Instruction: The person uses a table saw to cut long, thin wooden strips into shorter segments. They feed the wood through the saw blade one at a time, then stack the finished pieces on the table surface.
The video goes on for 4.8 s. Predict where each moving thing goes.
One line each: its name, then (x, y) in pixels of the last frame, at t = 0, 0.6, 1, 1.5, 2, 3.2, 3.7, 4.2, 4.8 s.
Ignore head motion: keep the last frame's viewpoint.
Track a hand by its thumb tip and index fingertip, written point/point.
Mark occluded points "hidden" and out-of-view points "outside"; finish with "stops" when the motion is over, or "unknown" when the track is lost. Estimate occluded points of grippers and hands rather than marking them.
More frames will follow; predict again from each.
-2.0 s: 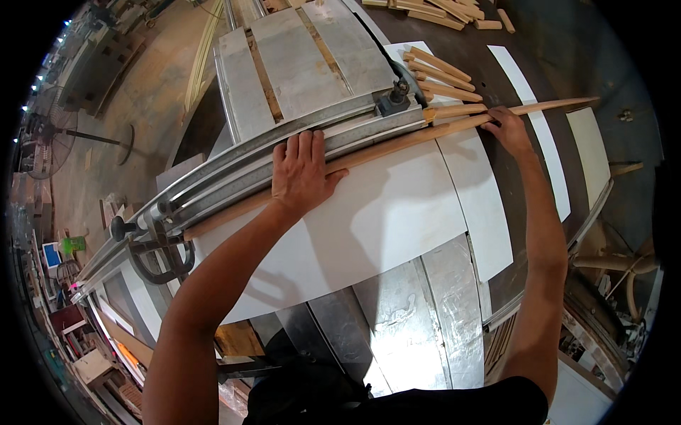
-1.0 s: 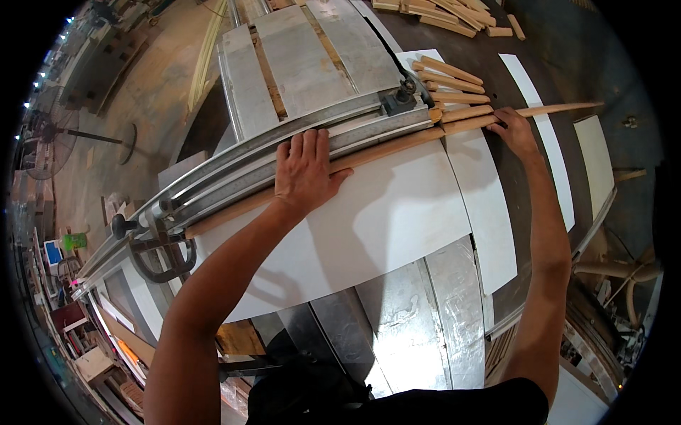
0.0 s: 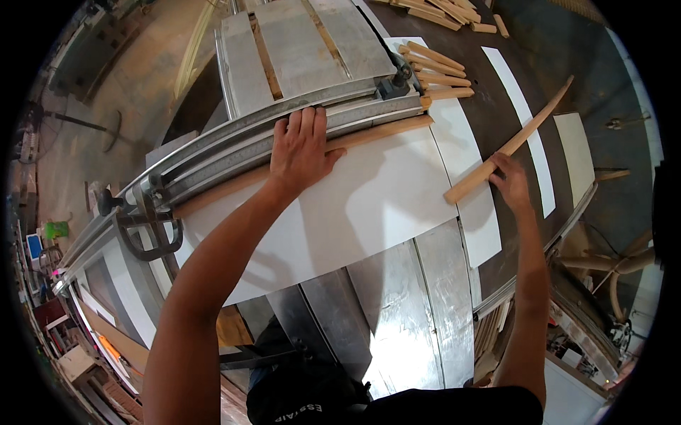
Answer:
long wooden strip: (516, 142) (519, 155) (519, 155) (521, 163) (516, 184) (534, 207) (536, 205) (529, 215) (510, 267)
short wooden strip: (325, 148) (324, 149) (320, 152) (316, 152) (317, 150) (312, 146) (304, 146) (306, 150) (300, 159)
sliding saw table with metal fence: (332, 178) (338, 184) (336, 188) (332, 188) (337, 189) (331, 182) (327, 183) (327, 187) (322, 201)
left hand: (341, 152)/(320, 110) (344, 152)/(323, 111) (343, 155)/(322, 113) (338, 155)/(319, 114) (339, 152)/(319, 110) (334, 146)/(315, 107) (338, 140)/(317, 106) (341, 142)/(318, 107) (321, 186)/(321, 155)
right hand: (492, 178)/(495, 158) (446, 139)/(444, 129) (437, 124)/(437, 124) (492, 168)/(502, 173) (486, 207)/(498, 200) (489, 263)/(498, 249) (491, 262)/(501, 249) (480, 269)/(488, 270) (441, 332)/(446, 328)

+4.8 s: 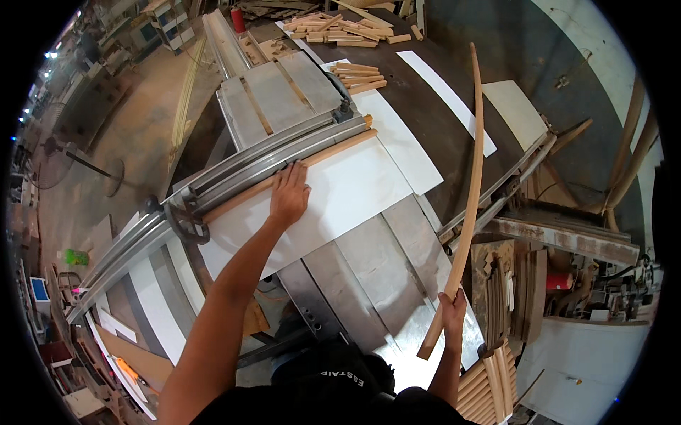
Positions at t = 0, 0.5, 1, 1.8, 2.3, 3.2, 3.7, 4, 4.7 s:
long wooden strip: (471, 207) (476, 218) (382, 197) (365, 142) (362, 145) (346, 154) (347, 153) (354, 150) (359, 144)
short wooden strip: (292, 170) (338, 264) (342, 307) stops
sliding saw table with metal fence: (311, 193) (295, 205) (295, 205) (295, 205) (295, 205) (300, 206) (299, 207) (304, 205) (317, 196)
left hand: (309, 188)/(305, 165) (339, 269)/(343, 255) (301, 300)/(288, 281) (252, 222)/(239, 216) (243, 209)/(241, 210) (296, 181)/(283, 152) (293, 181)/(282, 152) (320, 173)/(300, 143) (339, 159)/(317, 134)
right hand: (442, 293)/(448, 291) (453, 291)/(450, 288) (337, 238)/(343, 239) (357, 185)/(365, 167) (411, 134)/(416, 120) (403, 135)/(406, 123) (402, 135)/(404, 122) (402, 137)/(405, 124) (396, 135)/(399, 121)

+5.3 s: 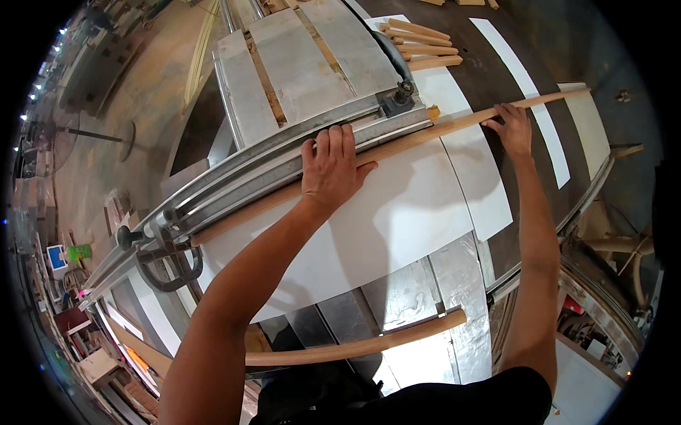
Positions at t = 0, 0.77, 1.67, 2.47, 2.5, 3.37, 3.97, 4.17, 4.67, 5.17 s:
long wooden strip: (410, 141) (408, 140) (409, 140) (519, 113) (520, 117) (523, 167) (462, 171) (424, 173) (376, 169) (385, 155)
short wooden strip: hidden hidden hidden (317, 172) (317, 173) (308, 179) (322, 224) (351, 274) (362, 297) (362, 297)
sliding saw table with metal fence: (343, 205) (347, 203) (349, 200) (344, 198) (344, 197) (320, 217) (290, 242) stops
left hand: (373, 166)/(345, 126) (371, 164)/(343, 124) (370, 165)/(343, 125) (369, 163)/(342, 123) (369, 163)/(342, 124) (372, 161)/(347, 122) (372, 264)/(362, 224) (387, 327)/(375, 280) (310, 206)/(284, 165) (305, 196)/(280, 162)
right hand: (487, 122)/(497, 104) (485, 120)/(495, 103) (485, 120)/(494, 103) (493, 132)/(503, 114) (495, 135)/(504, 117) (497, 207)/(503, 181) (403, 209)/(420, 177) (338, 213)/(357, 186) (445, 151)/(448, 134) (498, 120)/(507, 105)

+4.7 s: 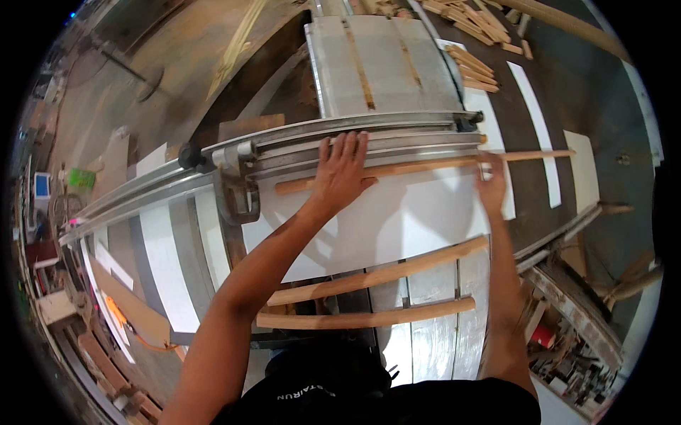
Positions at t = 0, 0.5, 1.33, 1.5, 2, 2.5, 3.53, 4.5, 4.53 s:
long wooden strip: (431, 165) (434, 157) (435, 157) (438, 153) (445, 153) (446, 152) (445, 152) (530, 173) (531, 175)
sliding saw table with metal fence: (367, 200) (369, 196) (380, 194) (388, 188) (406, 185) (409, 183) (405, 184) stops
left hand: (374, 178)/(365, 136) (372, 169)/(367, 133) (410, 168)/(405, 126) (434, 163)/(425, 122) (431, 162)/(422, 125) stops
right hand: (479, 167)/(485, 154) (519, 155)/(528, 145) (508, 158)/(516, 151) (505, 155)/(515, 149) (510, 155)/(519, 145) (509, 154)/(518, 144) (509, 155)/(517, 144) (515, 177)/(524, 166) (515, 179)/(523, 168)

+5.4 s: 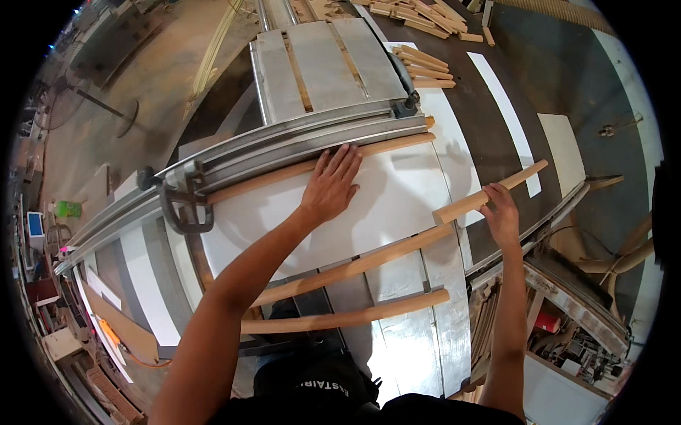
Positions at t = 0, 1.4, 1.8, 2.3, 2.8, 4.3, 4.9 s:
long wooden strip: (492, 192) (379, 155) (368, 153) (368, 154) (376, 170) (390, 411) outside
short wooden strip: (319, 164) (333, 268) stops
sliding saw table with metal fence: (332, 191) (306, 201) stops
left hand: (356, 185)/(353, 152) (284, 209)/(266, 185) (279, 200)/(261, 186) (280, 201)/(260, 184) (291, 214)/(273, 190) unknown
right hand: (476, 206)/(484, 186) (370, 151)/(385, 152) (369, 149)/(376, 150) (368, 150)/(380, 150) (378, 170)/(407, 167) (412, 288)/(428, 248) (446, 319)/(469, 285)

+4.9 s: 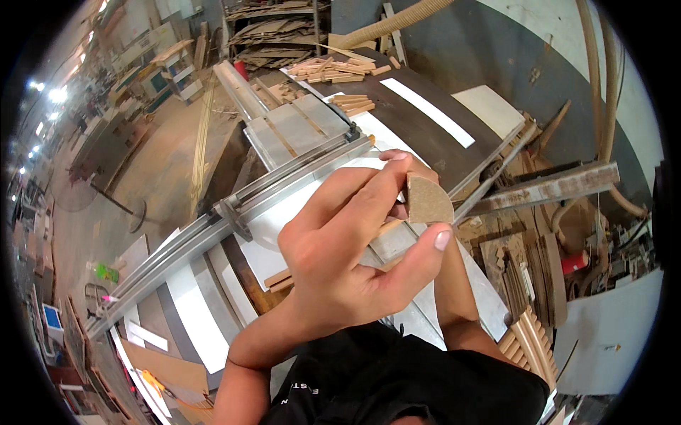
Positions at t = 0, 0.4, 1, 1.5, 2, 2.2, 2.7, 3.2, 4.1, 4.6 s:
long wooden strip: (428, 199) (440, 210) (473, 133) (390, 203) (325, 213) (310, 206) (309, 196) stops
sliding saw table with metal fence: (293, 207) (293, 207) (293, 207) (293, 207) (293, 207) (293, 207) (293, 207) (315, 173) (324, 175) (324, 174)
metal flip stop: (233, 220) (233, 220) (233, 220) (237, 217) (220, 186) stops
left hand: (426, 227)/(404, 160) (447, 236)/(436, 170) (375, 215)/(344, 164) (236, 213)/(237, 218) (298, 215)/(287, 191) (300, 223)/(296, 206) (287, 212)/(273, 187) (283, 214)/(273, 188) stops
right hand: (390, 178)/(385, 154) (399, 181)/(394, 158) (495, 128)/(486, 113) (450, 166)/(444, 169) (359, 184)/(365, 192) (351, 183)/(366, 185) (344, 173)/(360, 172) (340, 175)/(356, 174) stops

